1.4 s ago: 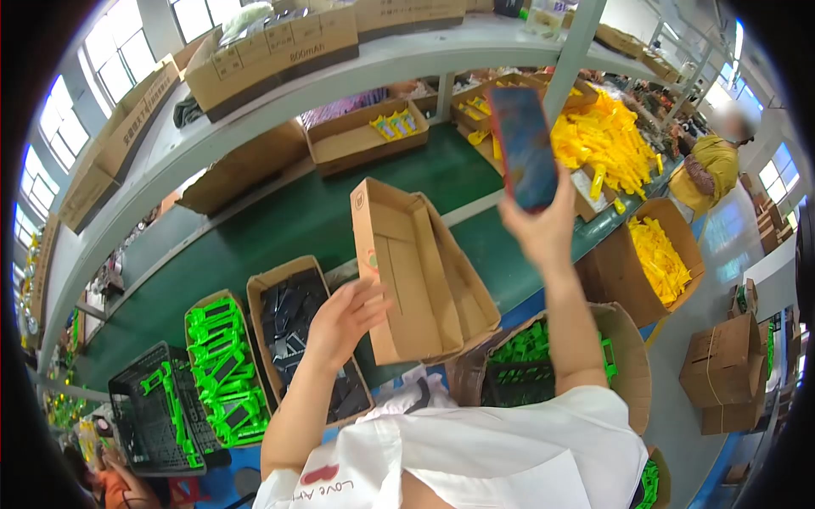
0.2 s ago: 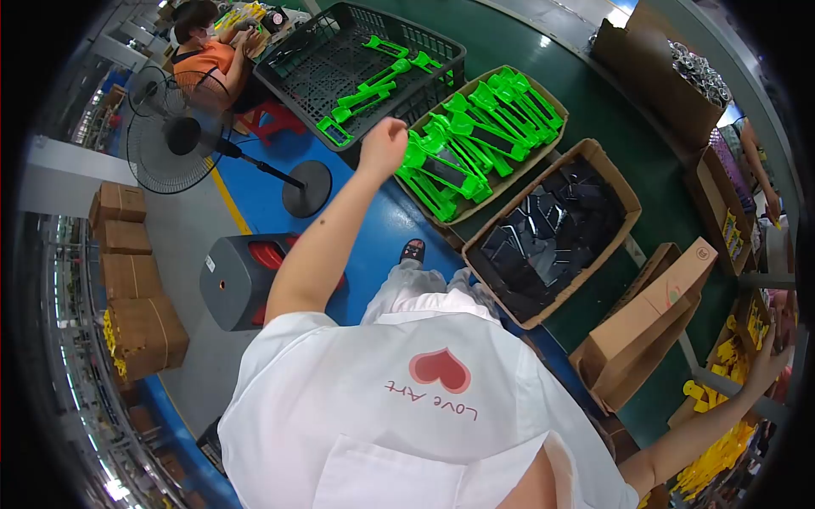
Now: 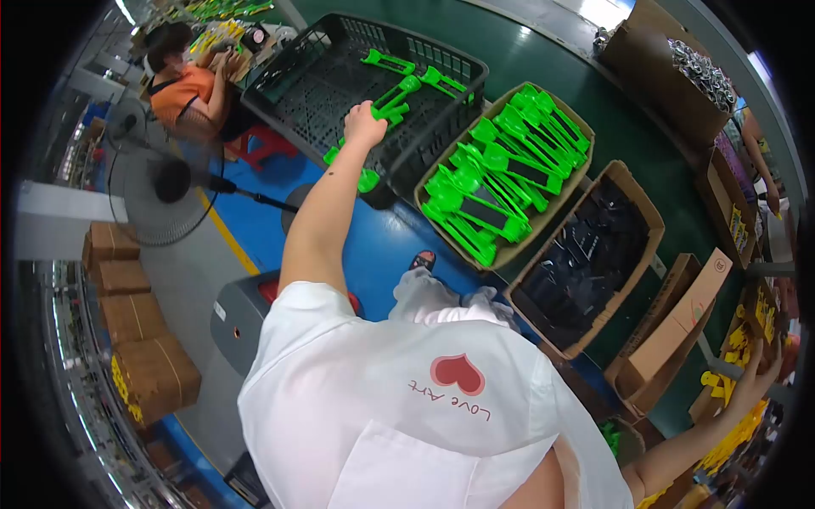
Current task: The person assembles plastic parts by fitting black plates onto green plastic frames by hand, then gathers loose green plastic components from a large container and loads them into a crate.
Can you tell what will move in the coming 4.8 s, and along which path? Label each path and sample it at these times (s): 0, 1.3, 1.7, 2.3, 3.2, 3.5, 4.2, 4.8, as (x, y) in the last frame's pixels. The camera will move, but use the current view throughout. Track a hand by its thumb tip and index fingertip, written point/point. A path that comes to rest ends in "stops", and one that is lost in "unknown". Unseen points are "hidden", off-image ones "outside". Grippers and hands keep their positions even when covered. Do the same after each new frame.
green plastic frame: (386, 113) (396, 141) (393, 100) (463, 186) (481, 207) (506, 213) (525, 150) (525, 150)
green plastic frame: (388, 61) (388, 61) (388, 61) (388, 61) (388, 61) (388, 61) (422, 96) (409, 136)
black rectangular plate: hidden hidden (602, 267) (472, 196) (482, 210) (509, 219) (530, 153) (530, 153)
left hand: (382, 122)/(370, 104) (371, 152)/(373, 143) (365, 116)/(364, 113) (448, 173)/(456, 176) (463, 206)/(459, 193) (506, 218)/(497, 205) (426, 98)/(439, 87) (395, 158)/(387, 143)
right hand: (764, 343)/(779, 334) (581, 292)/(591, 298) (599, 256)/(594, 264) (485, 197)/(485, 207) (495, 217)/(510, 229) (493, 221)/(521, 219) (570, 270)/(575, 267) (591, 262)/(612, 262)

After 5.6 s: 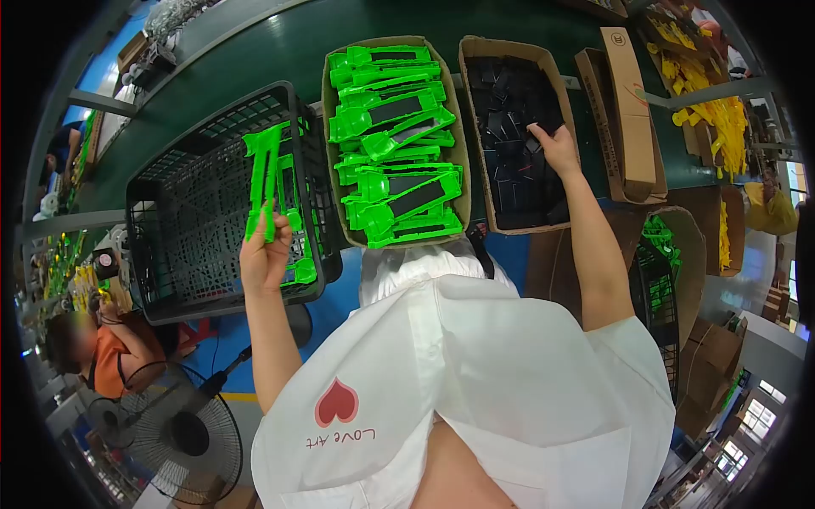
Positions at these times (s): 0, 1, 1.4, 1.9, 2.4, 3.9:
green plastic frame: (264, 178) (400, 210) (397, 216) (406, 204) (410, 205) (405, 133)
black rectangular plate: (540, 132) (413, 212) (405, 216) (407, 202) (410, 204) (413, 129)
left hand: (261, 216)/(271, 203) (366, 221)/(373, 212) (366, 226)/(371, 221) (378, 221)/(385, 215) (376, 216)/(381, 206) (335, 171)/(321, 148)
right hand: (529, 128)/(533, 125) (442, 206)/(457, 219) (427, 210)/(456, 218) (427, 192)/(452, 180) (442, 185)/(467, 174) (522, 164)/(536, 155)

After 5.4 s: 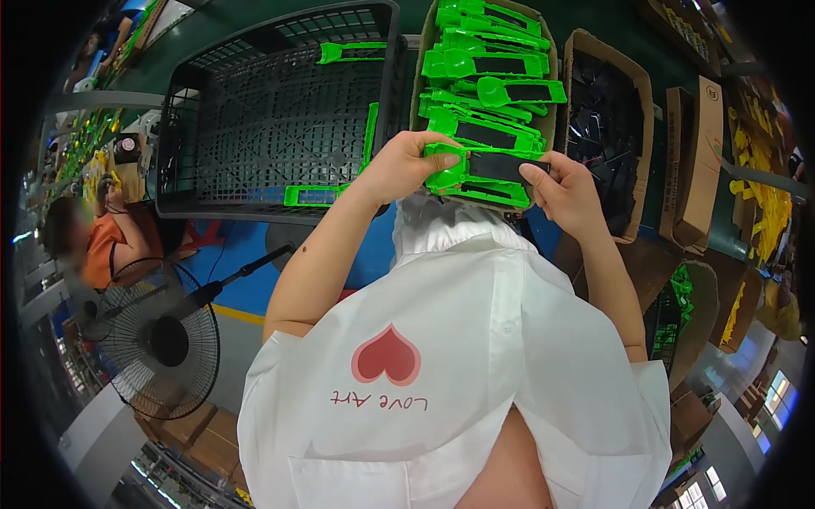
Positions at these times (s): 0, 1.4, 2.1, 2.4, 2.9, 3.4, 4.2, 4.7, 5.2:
green plastic frame: (522, 92) (521, 92) (486, 79) stops
green plastic frame: (484, 171) (531, 128) (495, 120) stops
green plastic frame: (316, 195) (316, 195) (316, 195) (316, 195) (338, 179) (404, 70) (484, 91) (575, 112) (582, 128)
black rectangular plate: (528, 92) (527, 93) (492, 81) stops
black rectangular plate: (503, 167) (531, 127) (501, 120) stops
black rectangular plate: hidden hidden hidden hidden hidden hidden (613, 151) (582, 170) (558, 132)
left hand: (455, 162)/(461, 156) (525, 158)/(528, 112) (449, 112)/(456, 89) (326, 187)/(321, 173) (345, 164)/(342, 158) (378, 112)/(385, 95) (448, 131)/(458, 122) (532, 127)/(551, 130) (528, 146)/(545, 137)
right hand: (524, 168)/(533, 183) (556, 107)/(553, 95) (628, 185)/(626, 189) (629, 177)/(630, 178) (626, 147)/(631, 146) (623, 158)/(630, 158) (617, 153)/(624, 145) (578, 164)/(570, 161) (575, 133)/(574, 120)

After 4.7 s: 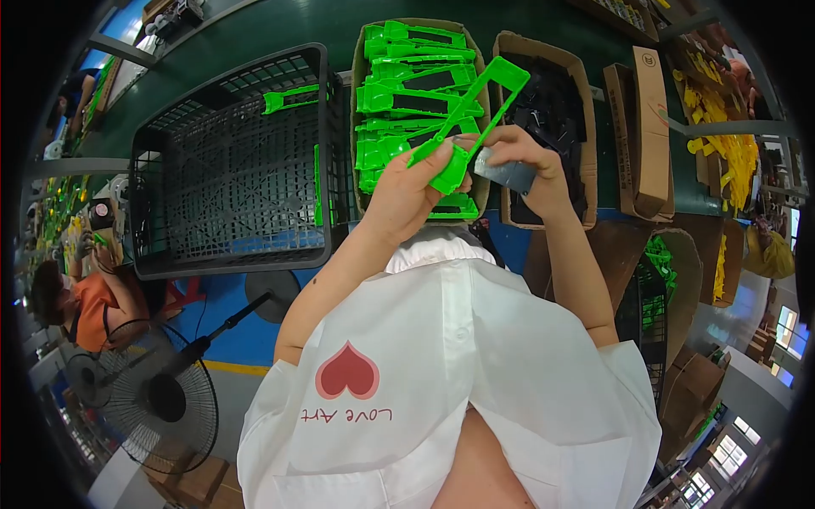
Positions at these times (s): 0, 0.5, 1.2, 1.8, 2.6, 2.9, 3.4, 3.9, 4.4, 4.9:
green plastic frame: (471, 121) (479, 134) (480, 146) (348, 110) (418, 127) (442, 162) (369, 168) (400, 188) (413, 180) (433, 183)
black rectangular plate: (506, 172) (478, 141) (443, 145) (440, 166) (428, 172) (407, 149) (433, 168) (421, 183) (423, 177) (437, 185)
left hand: (445, 144)/(468, 141) (443, 163)/(463, 149) (418, 191)/(442, 158) (370, 155)/(361, 137) (386, 174)/(378, 152) (399, 195)/(401, 173) (355, 178)/(358, 164) (377, 188)/(382, 182) (385, 185)/(390, 176) (434, 194)/(407, 193)
right hand: (501, 166)/(490, 167) (494, 138)/(492, 125) (479, 161)/(470, 165) (469, 175)/(466, 177) (438, 180)/(436, 187) (441, 166)/(436, 172) (464, 164)/(465, 178) (446, 177)/(465, 191) (449, 168)/(474, 167) (441, 186)/(469, 176)

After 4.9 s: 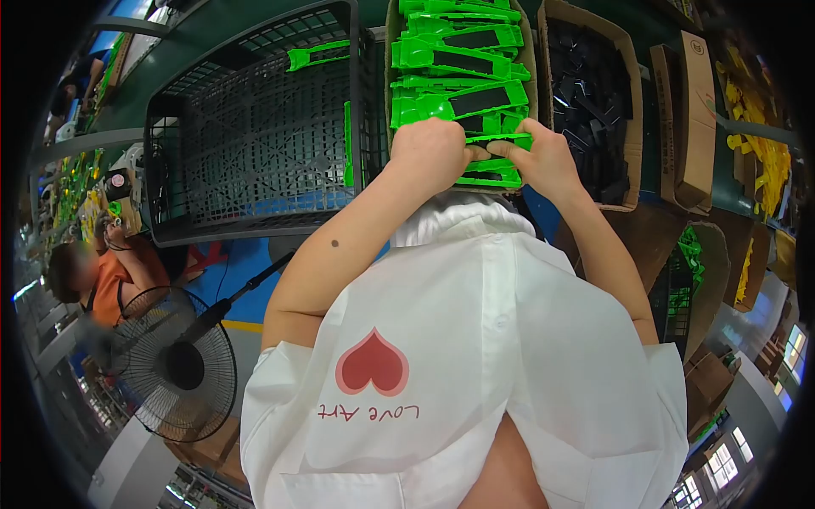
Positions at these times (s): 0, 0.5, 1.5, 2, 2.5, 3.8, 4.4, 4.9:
green plastic frame: (481, 148) (480, 19) (469, 5) stops
green plastic frame: (348, 144) (348, 144) (343, 133) (333, 132) (451, 143) (478, 164) (497, 168) (477, 166)
black rectangular plate: (485, 150) (494, 21) (480, 6) stops
black rectangular plate: hidden hidden (598, 136) (546, 123) (502, 151) (489, 160) (504, 170) (486, 161)
left hand: (481, 159)/(450, 156) (496, 30)/(485, 3) (361, 160)/(357, 163) (326, 153)/(330, 160) (434, 150)/(438, 138) (447, 160)/(452, 151) (489, 174)/(468, 162) (467, 151)/(468, 98)
right hand: (489, 151)/(518, 143) (542, 138)/(535, 128) (597, 128)/(601, 135) (565, 125)/(559, 123) (534, 150)/(533, 156) (517, 152)/(547, 150) (500, 183)/(527, 159) (565, 157)/(572, 146)

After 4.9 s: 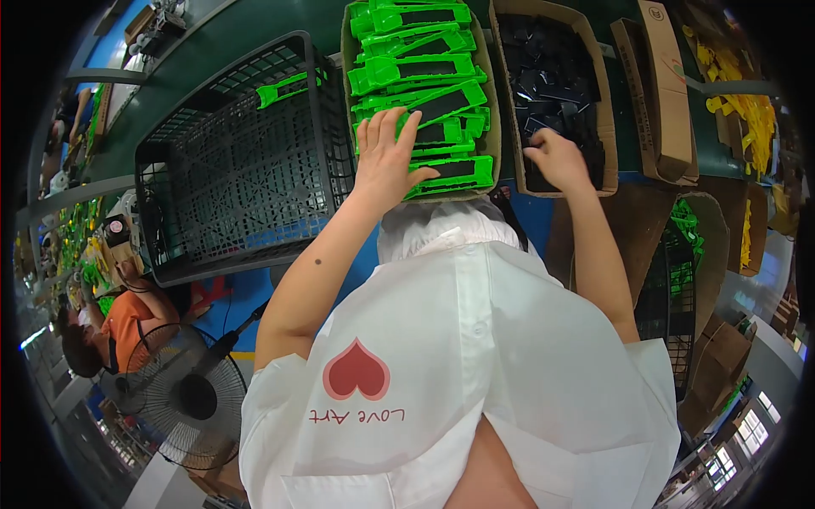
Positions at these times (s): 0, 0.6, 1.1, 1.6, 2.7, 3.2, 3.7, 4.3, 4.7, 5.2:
green plastic frame: (285, 88) (287, 88) (296, 100) (304, 126) (405, 167) (429, 157) (453, 127) (422, 16) (413, 12) (413, 12)
black rectangular plate: hidden hidden (571, 127) (499, 118) (438, 153) (439, 152) (459, 127) (426, 19) (425, 11) (425, 11)
left hand: (427, 164)/(417, 113) (263, 106)/(263, 88) (286, 115)/(275, 116) (326, 154)/(312, 149) (375, 160)/(385, 156) (392, 160)/(400, 151) (445, 131)/(422, 127) outside (316, 137)/(293, 130) (259, 253)/(251, 267)
right hand: (530, 152)/(537, 140) (592, 161)/(599, 163) (564, 132)/(573, 127) (512, 125)/(516, 129) (449, 148)/(466, 163) (455, 144)/(482, 134) (463, 129)/(479, 120) (553, 180)/(552, 182) (506, 204)/(499, 200) (459, 176)/(458, 180)

